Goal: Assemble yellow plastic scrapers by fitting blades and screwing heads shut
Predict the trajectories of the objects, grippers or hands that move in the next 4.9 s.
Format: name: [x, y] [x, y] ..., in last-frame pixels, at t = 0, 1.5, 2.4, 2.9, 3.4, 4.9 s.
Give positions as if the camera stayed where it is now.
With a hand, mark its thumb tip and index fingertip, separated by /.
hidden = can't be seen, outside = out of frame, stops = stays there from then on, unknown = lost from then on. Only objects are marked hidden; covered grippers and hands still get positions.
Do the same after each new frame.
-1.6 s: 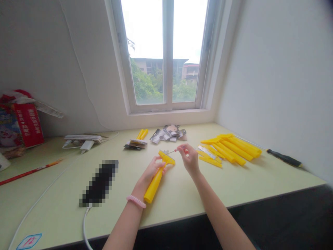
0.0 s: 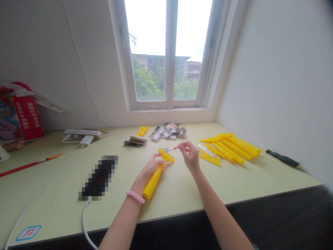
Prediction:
yellow plastic scraper with blade: [156, 176] [156, 176] [156, 176] [156, 176] [155, 170] [182, 142]
small clear-handled screwdriver: [175, 148] [175, 149] [176, 148] [177, 147] [184, 147] hidden
left hand: [167, 161]/[164, 154] [165, 160]/[163, 155] [165, 160]/[163, 155] [166, 160]/[163, 155] [160, 156]/[162, 152] [155, 134]/[156, 132]
right hand: [179, 145]/[179, 146] [179, 145]/[177, 148] [180, 145]/[178, 147] [182, 143]/[180, 145] [186, 149]/[184, 148] [183, 143]/[182, 141]

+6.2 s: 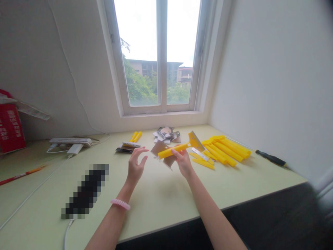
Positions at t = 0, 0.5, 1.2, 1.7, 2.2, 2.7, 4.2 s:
yellow plastic scraper with blade: [177, 149] [176, 150] [175, 151] [170, 154] [161, 151] [154, 158] [161, 183]
black and white cardboard sleeve: [163, 154] [162, 154] [160, 159] [162, 163] [157, 158] [155, 152] [157, 155]
left hand: [147, 156]/[148, 153] [156, 161]/[158, 160] [155, 161]/[154, 161] [159, 162]/[161, 161] [154, 158]/[156, 163] [152, 157]/[154, 160] [156, 160]/[157, 157]
right hand: [173, 150]/[175, 147] [171, 151]/[173, 148] [166, 154]/[169, 151] [163, 158]/[161, 158] [166, 155]/[163, 154] [165, 156]/[163, 155] [168, 153]/[170, 150]

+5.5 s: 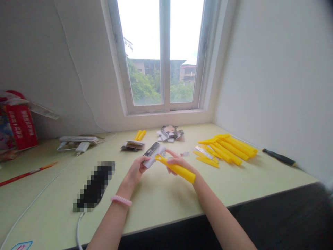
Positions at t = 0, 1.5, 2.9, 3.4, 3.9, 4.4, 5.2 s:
yellow plastic scraper with blade: [175, 167] hidden [141, 135] stops
black and white cardboard sleeve: [153, 154] hidden [136, 142] stops
yellow plastic scraper handle: [221, 153] [221, 153] [155, 169] [150, 177] [156, 180] [158, 182] [159, 185]
metal scraper blade: hidden [203, 151] [203, 151] [203, 151] [201, 150] [197, 149] [171, 149]
right hand: [168, 161]/[162, 152] [198, 154]/[196, 153] [154, 174]/[156, 172] [158, 165]/[160, 172] [207, 151]/[204, 153] [202, 150]/[201, 149] [171, 147]/[171, 147]

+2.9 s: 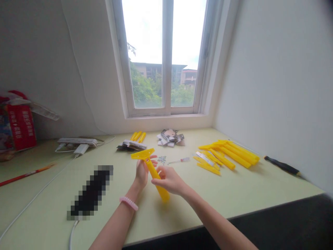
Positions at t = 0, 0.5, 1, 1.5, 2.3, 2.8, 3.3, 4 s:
yellow plastic scraper handle: [155, 175] [149, 183] [156, 187] [157, 189] [158, 192] [158, 193] [159, 193] [155, 196]
metal scraper blade: [204, 158] [204, 158] [202, 156] [197, 155] [172, 155] [160, 155] [157, 161] [154, 162]
left hand: [145, 153]/[151, 152] [144, 158]/[149, 158] [157, 164]/[158, 164] [158, 165]/[159, 164] [161, 167]/[162, 165] [161, 167]/[163, 164] [160, 166]/[162, 163] [153, 161]/[153, 163]
right hand: [153, 180]/[156, 178] [158, 170]/[159, 178] [208, 157]/[205, 158] [202, 155]/[202, 155] [172, 152]/[171, 152] [166, 154]/[169, 151] [162, 160]/[162, 159] [159, 162]/[160, 162]

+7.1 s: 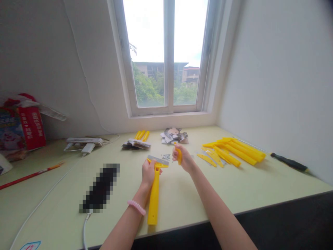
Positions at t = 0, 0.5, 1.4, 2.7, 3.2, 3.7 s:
yellow plastic scraper handle: [155, 192] [155, 193] [155, 194] [163, 189] stops
yellow plastic clamp plate: [179, 155] [165, 151] [160, 159] [166, 149] [164, 154] [160, 160]
right hand: [175, 145]/[177, 151] [168, 155]/[166, 152] [162, 161]/[159, 162] [169, 154]/[168, 154] [167, 157]/[168, 157] [166, 159]/[165, 158]

